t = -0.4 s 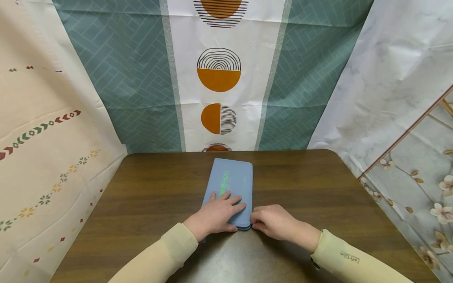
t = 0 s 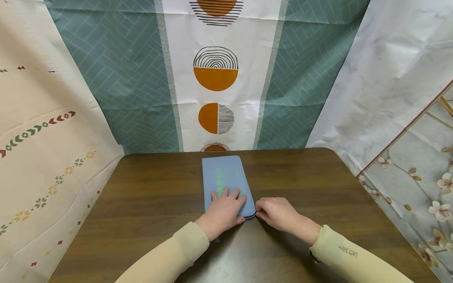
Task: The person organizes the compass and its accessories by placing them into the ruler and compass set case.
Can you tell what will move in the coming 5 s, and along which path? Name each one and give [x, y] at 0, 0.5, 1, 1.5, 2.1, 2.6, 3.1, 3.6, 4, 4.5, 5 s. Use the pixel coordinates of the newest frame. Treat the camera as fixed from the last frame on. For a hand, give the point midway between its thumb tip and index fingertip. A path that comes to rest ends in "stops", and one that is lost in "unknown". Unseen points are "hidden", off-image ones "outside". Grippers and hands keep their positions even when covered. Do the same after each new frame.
blue zippered compass set case: [226, 187] [227, 186] [226, 188] [221, 190] [218, 190] [218, 191] [217, 191] [216, 192] stops
left hand: [244, 209] [220, 210] [222, 217] [235, 219] [238, 213] [240, 213] [240, 212] [242, 212] [242, 211] [244, 210] [247, 208]
right hand: [257, 216] [258, 211] [262, 205] [262, 192] [258, 184] [259, 183] [261, 192] [258, 198] [257, 205] [258, 214] [261, 215]

